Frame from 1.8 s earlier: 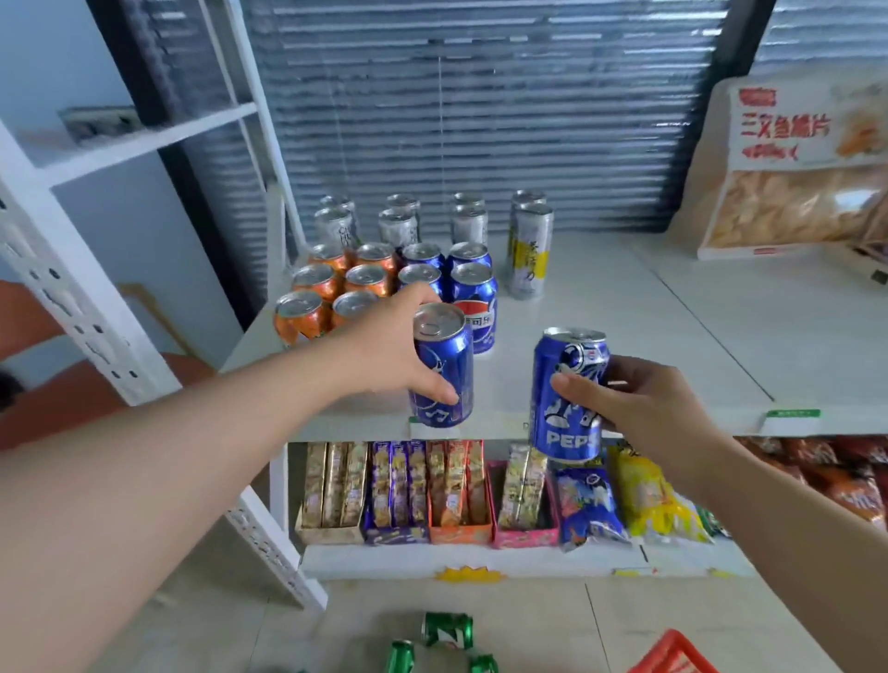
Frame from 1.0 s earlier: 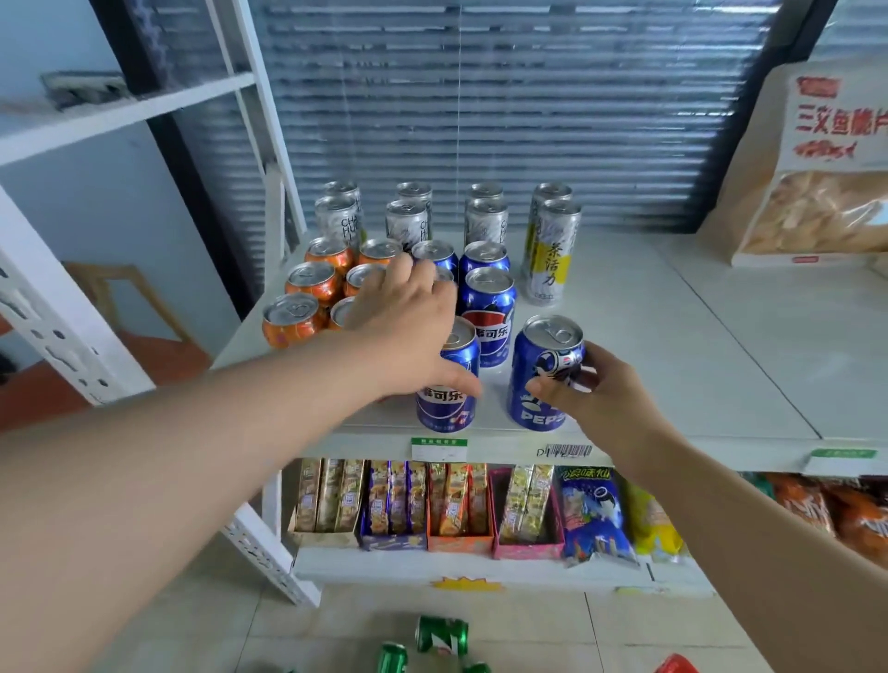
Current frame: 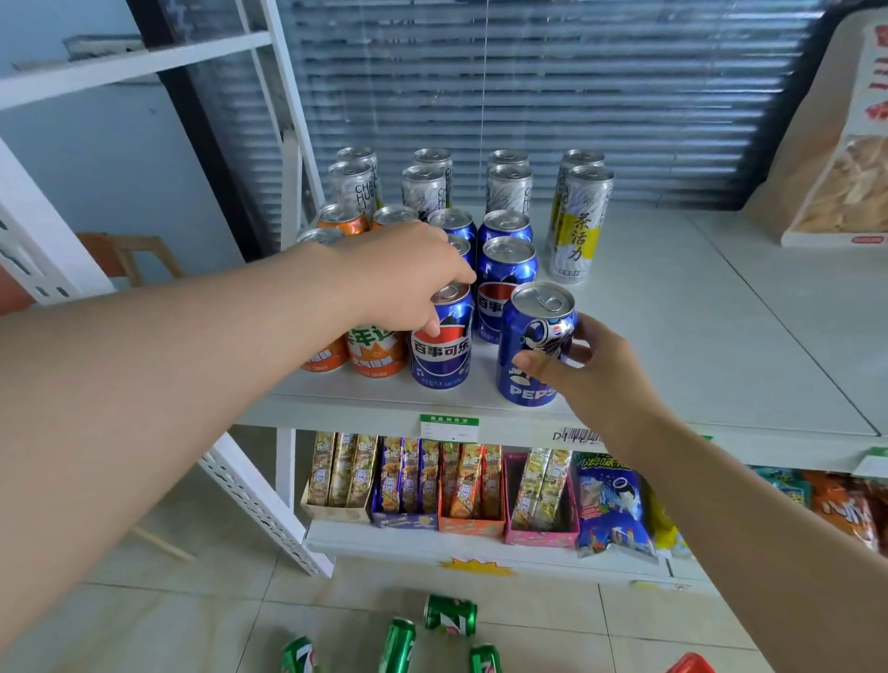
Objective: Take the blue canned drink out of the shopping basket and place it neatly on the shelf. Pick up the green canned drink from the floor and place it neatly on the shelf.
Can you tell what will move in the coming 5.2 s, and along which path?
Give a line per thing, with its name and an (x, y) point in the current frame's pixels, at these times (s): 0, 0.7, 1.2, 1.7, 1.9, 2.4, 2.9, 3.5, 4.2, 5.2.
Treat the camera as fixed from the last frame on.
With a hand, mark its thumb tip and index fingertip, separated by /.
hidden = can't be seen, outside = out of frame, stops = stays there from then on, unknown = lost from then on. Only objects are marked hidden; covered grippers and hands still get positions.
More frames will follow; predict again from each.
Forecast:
blue Pepsi can: (441, 337) (438, 331) (439, 331) (439, 330) (437, 329) (436, 330) (438, 330) (442, 318) stops
blue Pepsi can: (536, 344) (547, 345) (550, 343) (528, 338) (516, 333) (504, 329) (505, 329) (512, 334) stops
green 7UP can: (397, 647) (397, 647) (397, 647) (397, 647) (397, 647) (397, 647) (397, 647) (397, 647) (397, 647) (362, 649)
left hand: (441, 321)/(481, 262) (432, 314)/(427, 290) (432, 313)/(429, 292) (435, 312)/(437, 289) (438, 311)/(449, 284) (439, 312)/(455, 275) (432, 312)/(455, 264) (409, 513)/(398, 490) (378, 653)/(363, 645) (388, 655)/(367, 613)
right hand: (516, 352)/(536, 312) (518, 353)/(569, 314) (527, 376)/(572, 297) (523, 377)/(549, 319) (503, 371)/(539, 320) (481, 364)/(528, 327) (482, 373)/(540, 311) (538, 489)/(536, 499) (445, 632)/(449, 637) (442, 656)/(449, 599)

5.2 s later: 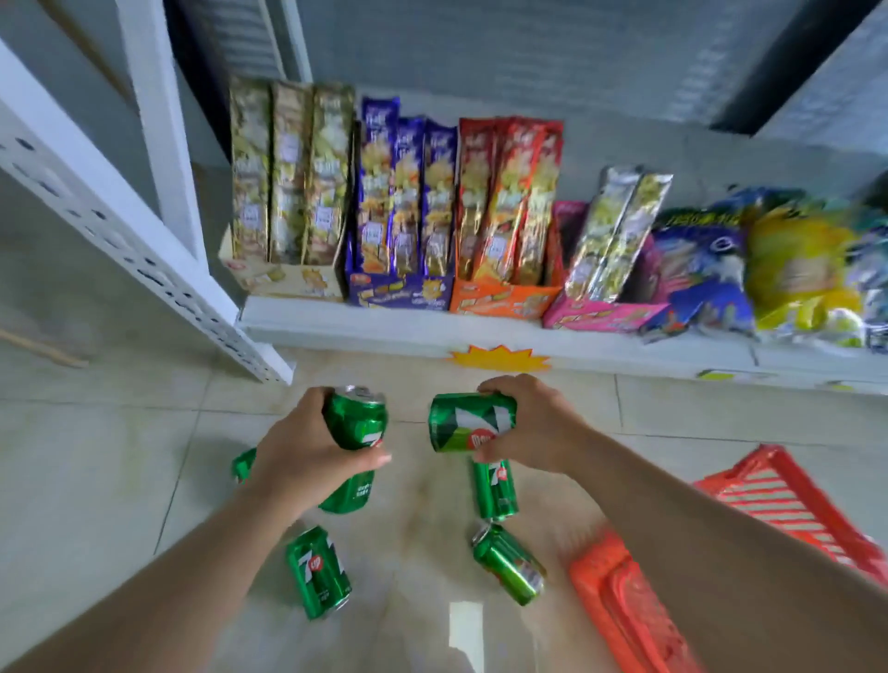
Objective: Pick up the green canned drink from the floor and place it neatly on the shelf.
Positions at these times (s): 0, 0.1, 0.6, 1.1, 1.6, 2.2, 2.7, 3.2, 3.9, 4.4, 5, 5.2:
green 7UP can: (351, 448) (361, 433) hidden hidden hidden hidden hidden hidden hidden hidden hidden hidden
green 7UP can: (472, 422) (501, 414) hidden hidden hidden hidden hidden hidden hidden hidden hidden hidden
left hand: (396, 455)/(354, 403) (424, 446)/(368, 376) unknown
right hand: (476, 454)/(478, 386) (504, 453)/(502, 366) unknown

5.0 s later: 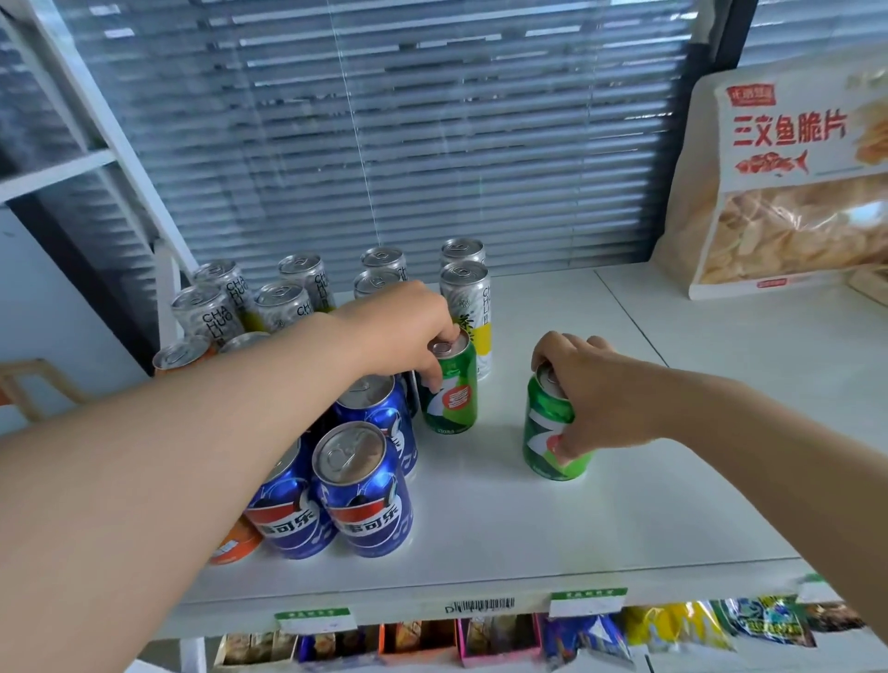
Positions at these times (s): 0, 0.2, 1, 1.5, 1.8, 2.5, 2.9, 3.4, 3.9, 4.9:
green 7UP can: (450, 384) (445, 381) (444, 381) (442, 380) (444, 376) (440, 359) stops
green 7UP can: (555, 423) (551, 421) (520, 379) (505, 368) stops
left hand: (444, 388)/(438, 349) (439, 385)/(441, 347) (442, 382)/(441, 342) (439, 379)/(436, 340) (434, 376)/(432, 338) (441, 349)/(426, 292) (218, 472)/(216, 396) outside outside outside
right hand: (546, 451)/(535, 367) (546, 449)/(533, 371) (509, 405)/(539, 338) (496, 394)/(520, 342) (494, 395)/(520, 343) (504, 336)/(525, 324) (452, 478)/(475, 481) outside outside outside

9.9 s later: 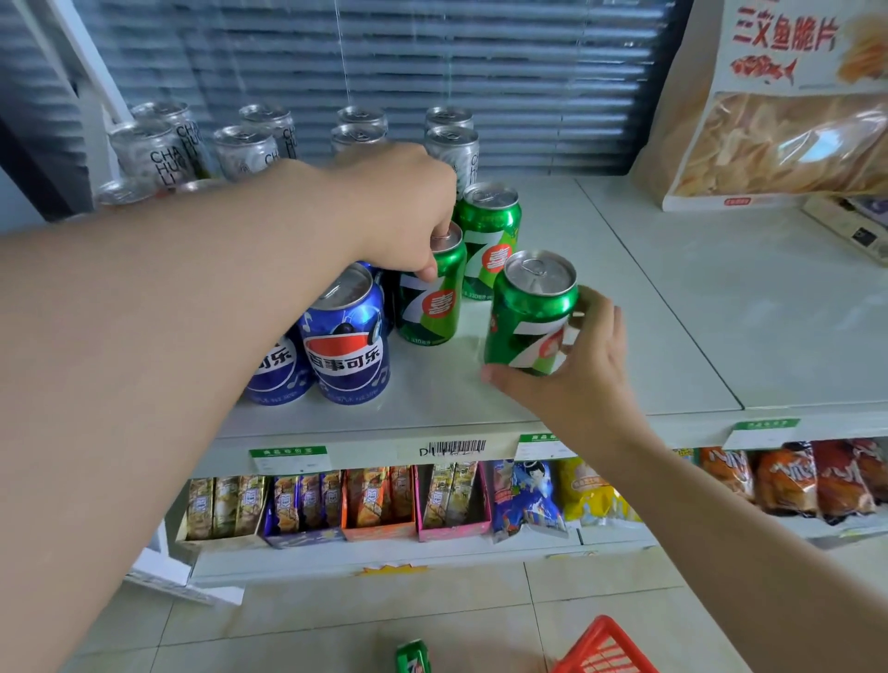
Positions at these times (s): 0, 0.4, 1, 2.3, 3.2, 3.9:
green 7UP can: (529, 318) (533, 307) (505, 284) (500, 276) stops
left hand: (442, 270)/(425, 246) (442, 265)/(425, 243) (437, 266)/(407, 243) (443, 228)/(436, 176) outside outside
right hand: (488, 373)/(554, 294) (498, 344)/(548, 298) (472, 331)/(517, 291) (526, 289)/(521, 294) outside outside

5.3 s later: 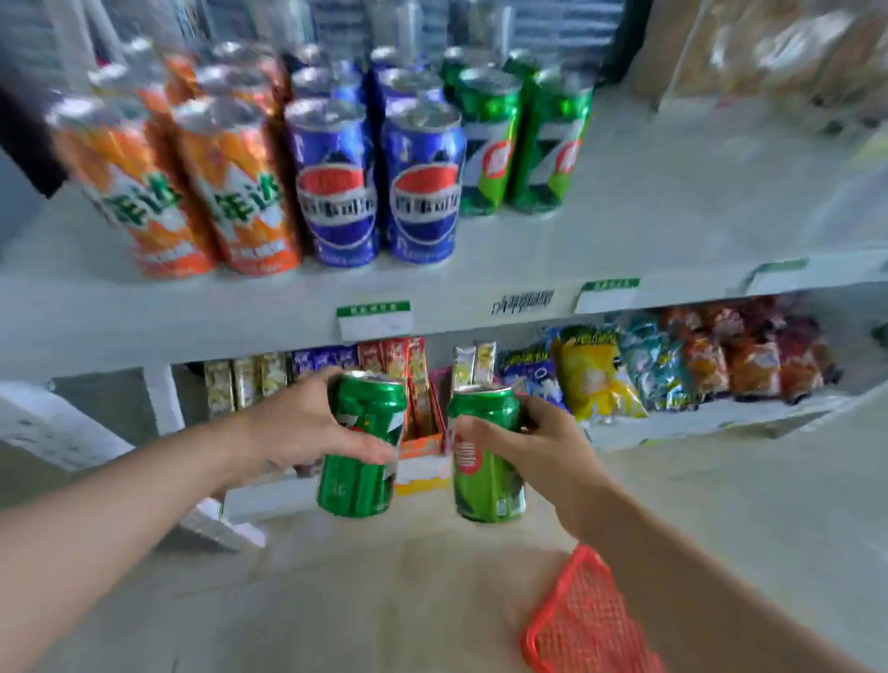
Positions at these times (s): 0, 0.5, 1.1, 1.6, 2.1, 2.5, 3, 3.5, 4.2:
green 7UP can: (362, 444) (567, 223) (575, 181) (574, 174) (516, 175) (507, 175) stops
green 7UP can: (487, 452) (760, 101) (768, 114) (765, 110) (748, 109) (742, 111) (669, 112) (641, 127) (627, 138)
left hand: (402, 465)/(388, 394) (653, 246)/(599, 115) (603, 221)/(595, 100) (625, 152)/(605, 104) (530, 152)/(536, 103) (521, 134)/(516, 96) (517, 142)/(508, 107) (520, 141)/(518, 105) (523, 139)/(521, 100)
right hand: (459, 428)/(473, 416) (641, 129)/(648, 120) (654, 147)/(695, 103) (658, 147)/(700, 105) (650, 147)/(694, 104) (647, 149)/(693, 104) (580, 163)/(606, 108) (574, 212)/(615, 146) (572, 212)/(605, 145)

